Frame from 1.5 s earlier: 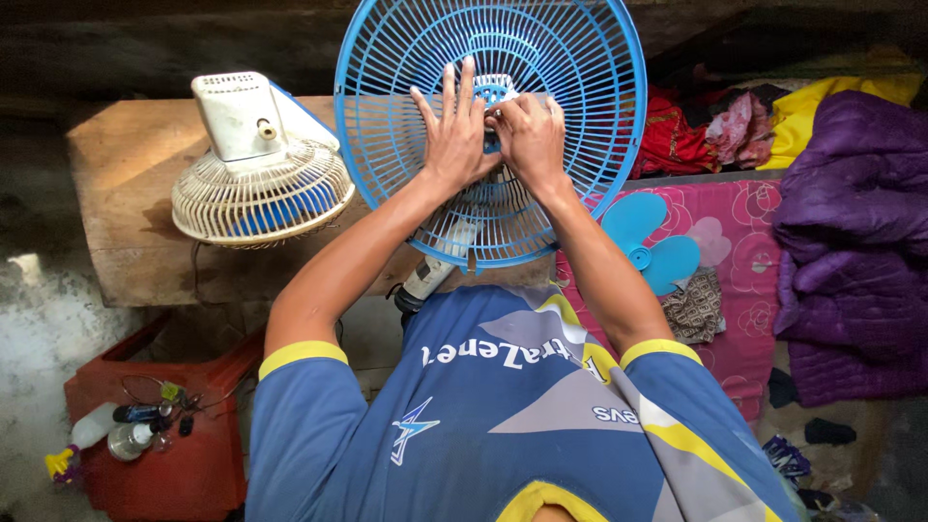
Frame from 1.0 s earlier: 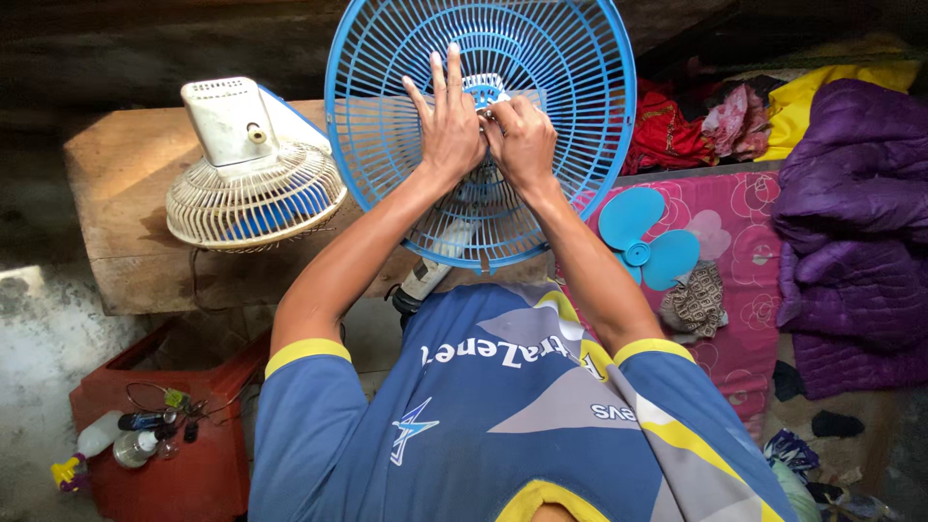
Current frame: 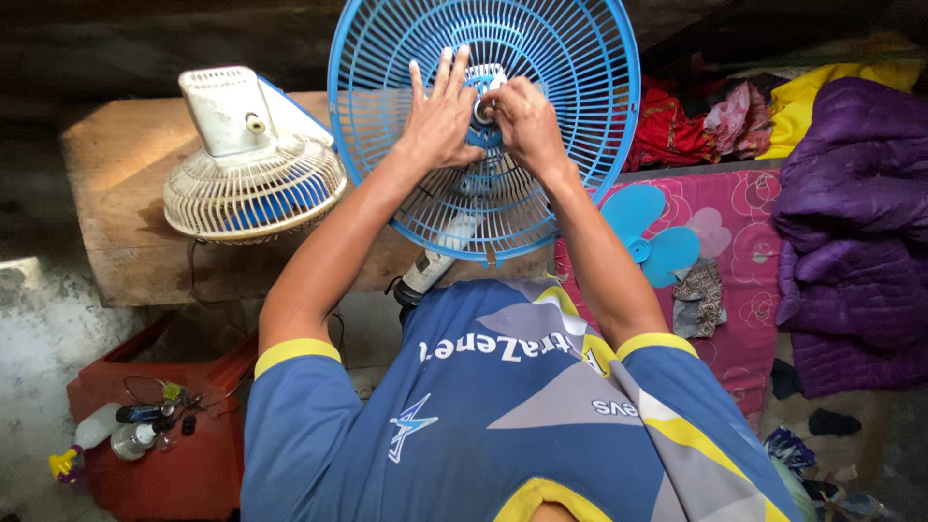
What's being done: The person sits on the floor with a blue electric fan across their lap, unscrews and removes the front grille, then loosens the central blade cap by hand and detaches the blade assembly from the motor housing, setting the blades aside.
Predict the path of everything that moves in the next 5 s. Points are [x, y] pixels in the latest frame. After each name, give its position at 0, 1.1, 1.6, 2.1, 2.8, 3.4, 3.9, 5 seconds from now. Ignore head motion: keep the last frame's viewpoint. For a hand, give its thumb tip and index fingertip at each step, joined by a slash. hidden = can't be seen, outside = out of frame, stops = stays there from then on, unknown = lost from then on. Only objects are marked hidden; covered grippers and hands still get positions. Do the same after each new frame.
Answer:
white plastic ring nut: [500, 87] [514, 93] [512, 91] [508, 88] [518, 71] [519, 75] [525, 79] [528, 72]
left hand: [478, 155]/[467, 95] [483, 127]/[468, 94] [489, 124]/[467, 89] [489, 114]/[462, 90] [487, 124]/[466, 71] [474, 154]/[469, 72] [482, 131]/[496, 85] [472, 127]/[476, 85]
right hand: [492, 113]/[487, 100] [509, 144]/[496, 122] [498, 152]/[498, 129] [499, 145]/[500, 125] [496, 135]/[492, 83] [497, 143]/[493, 88] [492, 147]/[499, 94] [473, 136]/[518, 50]

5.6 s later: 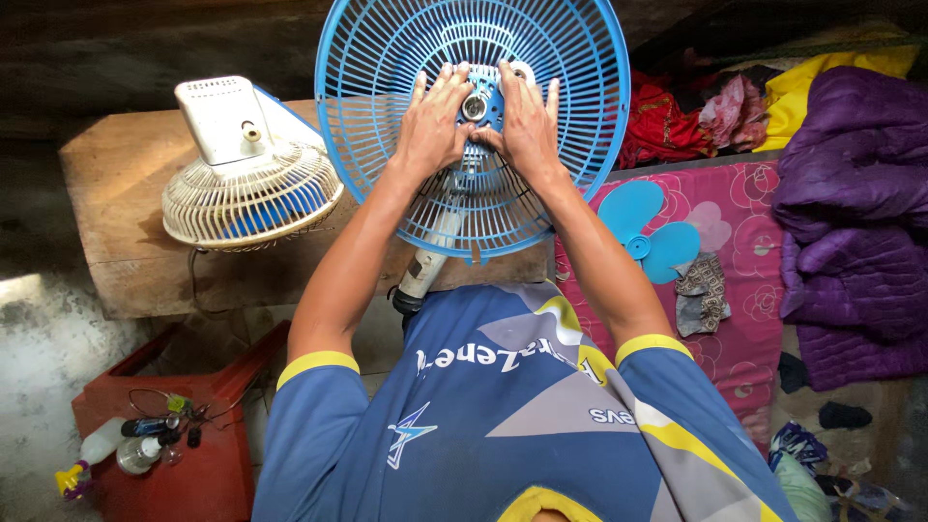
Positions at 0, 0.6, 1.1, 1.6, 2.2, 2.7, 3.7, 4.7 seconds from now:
white plastic ring nut: [519, 77] [506, 71] [491, 92] [498, 87] [487, 101] [488, 102] [524, 105] hidden
left hand: [470, 128]/[470, 85] [477, 124]/[477, 80] [481, 121]/[477, 80] [482, 124]/[476, 68] [483, 123]/[480, 68] [487, 127]/[483, 65] [494, 115]/[482, 85] [472, 118]/[490, 80]
right hand: [467, 135]/[506, 58] [496, 101]/[498, 81] [487, 109]/[498, 96] [514, 72]/[515, 65] [501, 88]/[498, 80] [491, 122]/[490, 81] [521, 101]/[519, 87] [528, 92]/[515, 63]

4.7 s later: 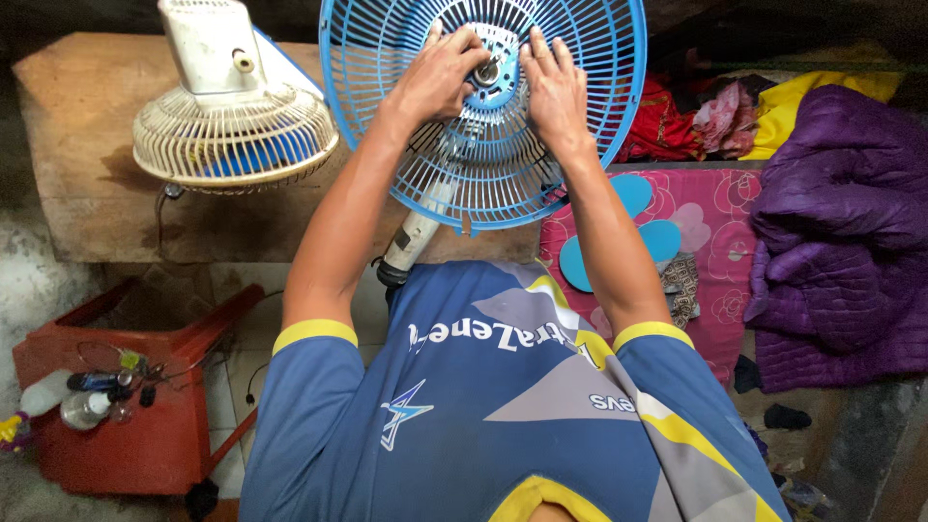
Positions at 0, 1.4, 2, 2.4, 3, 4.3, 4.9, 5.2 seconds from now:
blue fan grille: [483, 75] [476, 85] [472, 93] [469, 97] [473, 99] [483, 85] stops
white plastic ring nut: hidden [494, 126] [483, 137] [478, 143] [481, 144] [488, 90] stops
left hand: [473, 91]/[495, 53] [465, 116]/[478, 71] [473, 113]/[475, 79] [470, 112]/[474, 82] [476, 119]/[464, 61] [480, 106]/[481, 66] [484, 128]/[478, 56] [485, 127]/[481, 59]
right hand: [532, 72]/[522, 39] [498, 111]/[502, 90] [493, 115]/[494, 101] [486, 119]/[491, 108] [490, 124]/[497, 113] [503, 84]/[499, 68] stops

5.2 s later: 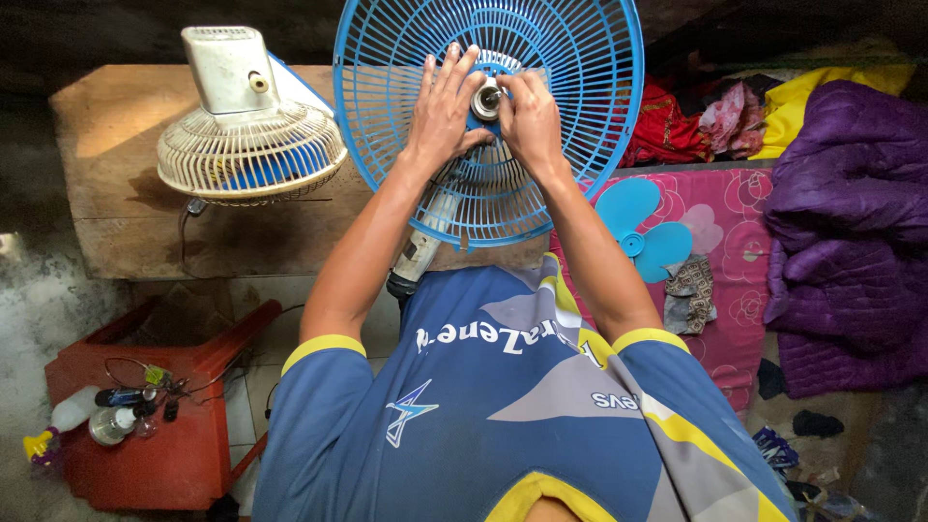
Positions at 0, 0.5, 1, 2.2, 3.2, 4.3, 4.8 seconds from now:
right hand: [504, 95]/[500, 79] [488, 121]/[496, 77] [487, 117]/[496, 80] [487, 116]/[499, 77] [482, 114]/[513, 56] [484, 118]/[500, 80] [485, 117]/[502, 79]

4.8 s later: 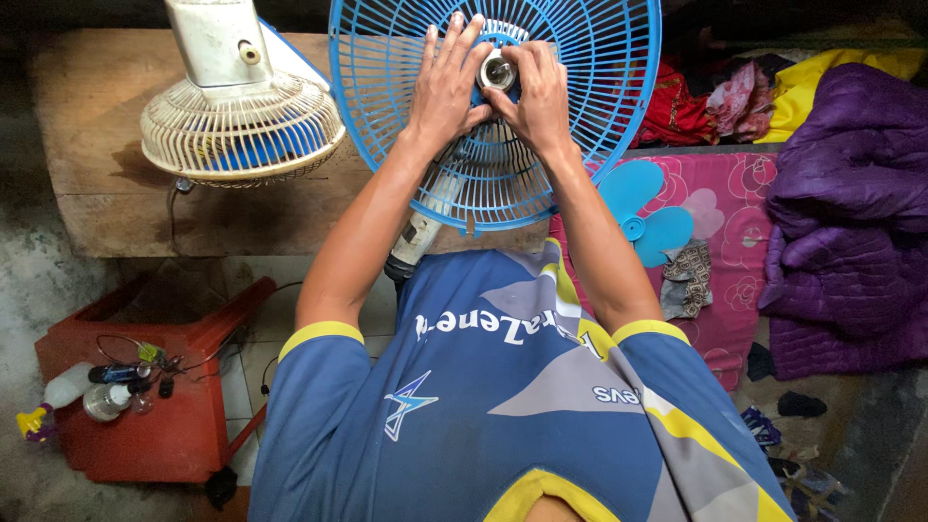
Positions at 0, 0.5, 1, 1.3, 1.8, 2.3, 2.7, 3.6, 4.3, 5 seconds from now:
right hand: [487, 94]/[507, 53] [488, 92]/[508, 53] [492, 95]/[503, 51] [496, 97]/[499, 46] [485, 96]/[505, 34] [493, 92]/[499, 37] [497, 90]/[498, 34] [484, 99]/[503, 28] [487, 92]/[500, 37] [489, 90]/[500, 43]

